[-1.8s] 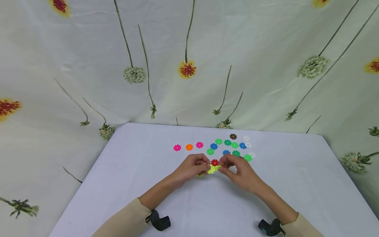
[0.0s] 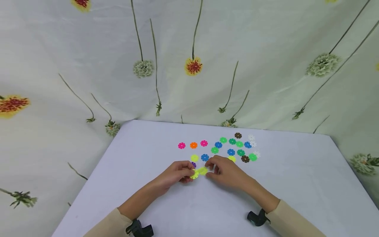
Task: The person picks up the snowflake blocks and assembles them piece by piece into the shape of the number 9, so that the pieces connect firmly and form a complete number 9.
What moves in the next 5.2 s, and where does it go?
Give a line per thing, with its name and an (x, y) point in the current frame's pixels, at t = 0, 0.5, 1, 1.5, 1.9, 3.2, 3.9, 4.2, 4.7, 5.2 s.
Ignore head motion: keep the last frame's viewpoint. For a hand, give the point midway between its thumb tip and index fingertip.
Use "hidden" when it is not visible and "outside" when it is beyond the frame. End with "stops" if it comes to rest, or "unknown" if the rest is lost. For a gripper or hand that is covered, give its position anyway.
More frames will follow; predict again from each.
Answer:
yellow snowflake block: (195, 174) (191, 174) (191, 173) (195, 173) (196, 174) (198, 177) (200, 178) (202, 178) stops
yellow snowflake block: (201, 170) (196, 170) (197, 169) (200, 169) (201, 170) (204, 174) (205, 176) (206, 175) (209, 175) (207, 171)
yellow snowflake block: (204, 172) (202, 171) (205, 169) (209, 166) (210, 167) (211, 171) (212, 174) (213, 173) (214, 171) (210, 165)
left hand: (187, 173) (184, 172) (184, 172) (187, 172) (189, 172) (191, 174) (192, 176) (194, 176) stops
right hand: (199, 171) (196, 171) (198, 170) (201, 164) (203, 164) (203, 168) (204, 170) (204, 169) (205, 167) (206, 161)

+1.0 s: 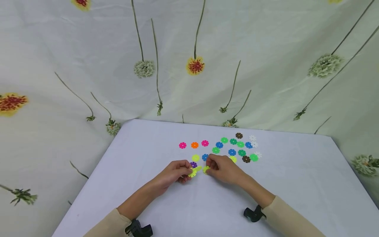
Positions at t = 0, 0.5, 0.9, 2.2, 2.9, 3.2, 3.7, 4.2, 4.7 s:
yellow snowflake block: (192, 173) (196, 173) (197, 173) (199, 177) (201, 178) (203, 178) (206, 180) (205, 177) (206, 188)
yellow snowflake block: (198, 169) (201, 169) (202, 170) (205, 174) (206, 176) (207, 175) (210, 175) (208, 171) (207, 181)
yellow snowflake block: (206, 169) (210, 166) (211, 167) (212, 171) (213, 174) (214, 173) (215, 171) (211, 165) (208, 174)
left hand: (185, 172) (188, 171) (190, 172) (192, 174) (193, 176) (195, 176) (198, 177) (197, 175) (199, 171)
right hand: (199, 170) (202, 164) (204, 164) (204, 168) (205, 170) (205, 169) (206, 167) (207, 161) (201, 168)

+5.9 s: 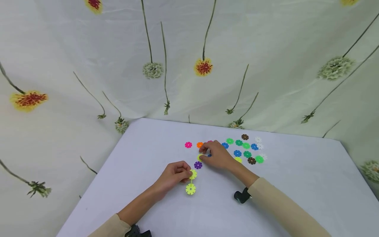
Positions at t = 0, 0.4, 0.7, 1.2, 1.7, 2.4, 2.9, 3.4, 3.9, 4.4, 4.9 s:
yellow snowflake block: (191, 189) (191, 189) (193, 188) (198, 187) (200, 188) (208, 194) (212, 194) (207, 192) stops
yellow snowflake block: (191, 182) (192, 181) (193, 181) (199, 180) (200, 180) (210, 186) (214, 186) (208, 185) stops
yellow snowflake block: (193, 174) (194, 174) (195, 174) (200, 173) (202, 173) (213, 180) (216, 180) (210, 179) stops
yellow snowflake block: (200, 158) (201, 157) (203, 159) (206, 166) (208, 169) (217, 175) (222, 175) (216, 173) stops
left hand: (184, 173) (185, 173) (185, 173) (191, 172) (193, 171) (205, 177) (208, 177) (202, 176) stops
right hand: (193, 156) (193, 157) (196, 158) (200, 164) (203, 167) (213, 175) (216, 173) (228, 161) (232, 158) (232, 157) (228, 159)

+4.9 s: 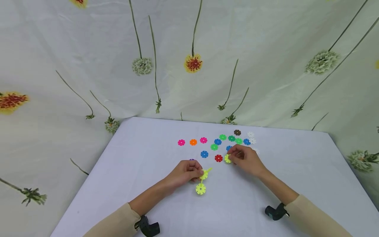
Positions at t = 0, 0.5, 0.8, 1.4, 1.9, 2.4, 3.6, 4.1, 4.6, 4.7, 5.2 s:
yellow snowflake block: (201, 189) (201, 188) (201, 189) (200, 189) (200, 190) (204, 194) (194, 200) stops
yellow snowflake block: (202, 182) (202, 181) (202, 181) (202, 182) (201, 182) (205, 186) (191, 193) (188, 195) stops
yellow snowflake block: (204, 175) (205, 174) (205, 175) (205, 175) (204, 176) (206, 178) (190, 185) (186, 188) stops
yellow snowflake block: (209, 170) (210, 170) (210, 170) (209, 172) (209, 172) (209, 174) (192, 179) stops
yellow snowflake block: (228, 159) (222, 165) (217, 168) (215, 168) (215, 168) (214, 169) (196, 171) (192, 173) stops
left hand: (195, 172) (196, 172) (197, 172) (197, 172) (197, 173) (199, 174) (188, 171) (183, 173) stops
right hand: (221, 156) (215, 161) (212, 163) (210, 164) (208, 166) (208, 166) (207, 163) (190, 164) (185, 162) (185, 162) (189, 162)

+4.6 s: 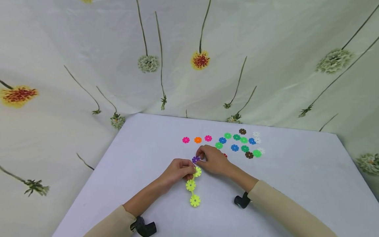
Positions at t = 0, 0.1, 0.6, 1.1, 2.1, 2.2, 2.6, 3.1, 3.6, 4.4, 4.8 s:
yellow snowflake block: (195, 201) (195, 201) (196, 201) (199, 199) (205, 200) (206, 201) (207, 202) (210, 206) stops
yellow snowflake block: (192, 194) (192, 193) (193, 193) (197, 192) (202, 193) (203, 193) (204, 194) (207, 198) stops
yellow snowflake block: (191, 186) (191, 185) (191, 185) (195, 184) (200, 184) (201, 185) (202, 186) (204, 190) stops
yellow snowflake block: (194, 178) (193, 179) (194, 178) (198, 177) (203, 178) (204, 178) (205, 179) (206, 183) stops
yellow snowflake block: (197, 172) (198, 171) (198, 171) (201, 170) (207, 171) (208, 171) (209, 173) (210, 176) stops
purple snowflake block: (196, 160) (196, 160) (199, 162) (206, 163) (215, 168) (215, 168) (215, 170) stops
left hand: (188, 171) (188, 171) (188, 171) (192, 170) (198, 170) (199, 171) (201, 172) stops
right hand: (190, 160) (189, 160) (194, 160) (202, 161) (209, 167) (209, 168) (209, 169) (209, 172) (209, 172) (216, 157) (216, 157)

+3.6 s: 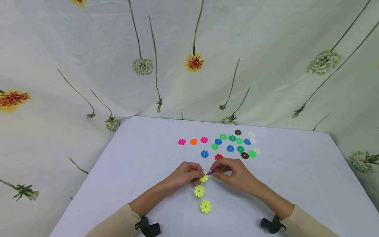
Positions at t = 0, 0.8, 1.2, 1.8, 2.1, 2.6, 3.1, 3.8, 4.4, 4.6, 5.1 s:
yellow snowflake block: (205, 207) (205, 207) (204, 207) (205, 205) (205, 205) (206, 205) (207, 206) (204, 205) (210, 208) (222, 206) (220, 211)
yellow snowflake block: (202, 199) (201, 199) (201, 199) (201, 198) (202, 198) (202, 198) (203, 198) (200, 197) (206, 201) (216, 201) (213, 206)
yellow snowflake block: (199, 192) (198, 191) (198, 191) (198, 190) (198, 190) (199, 190) (200, 191) (198, 190) (202, 194) (211, 196) (208, 201)
yellow snowflake block: (201, 184) (200, 184) (199, 184) (200, 183) (200, 183) (201, 183) (202, 183) (200, 183) (203, 186) (209, 189) (206, 193)
red snowflake block: (219, 157) (219, 157) (218, 158) (218, 161) (220, 163) (219, 168) (220, 171) (216, 171) (216, 170) (216, 170) (214, 173)
right hand: (205, 173) (211, 158) (212, 158) (213, 159) (214, 160) (214, 166) (212, 168) (208, 167) (206, 166) stops

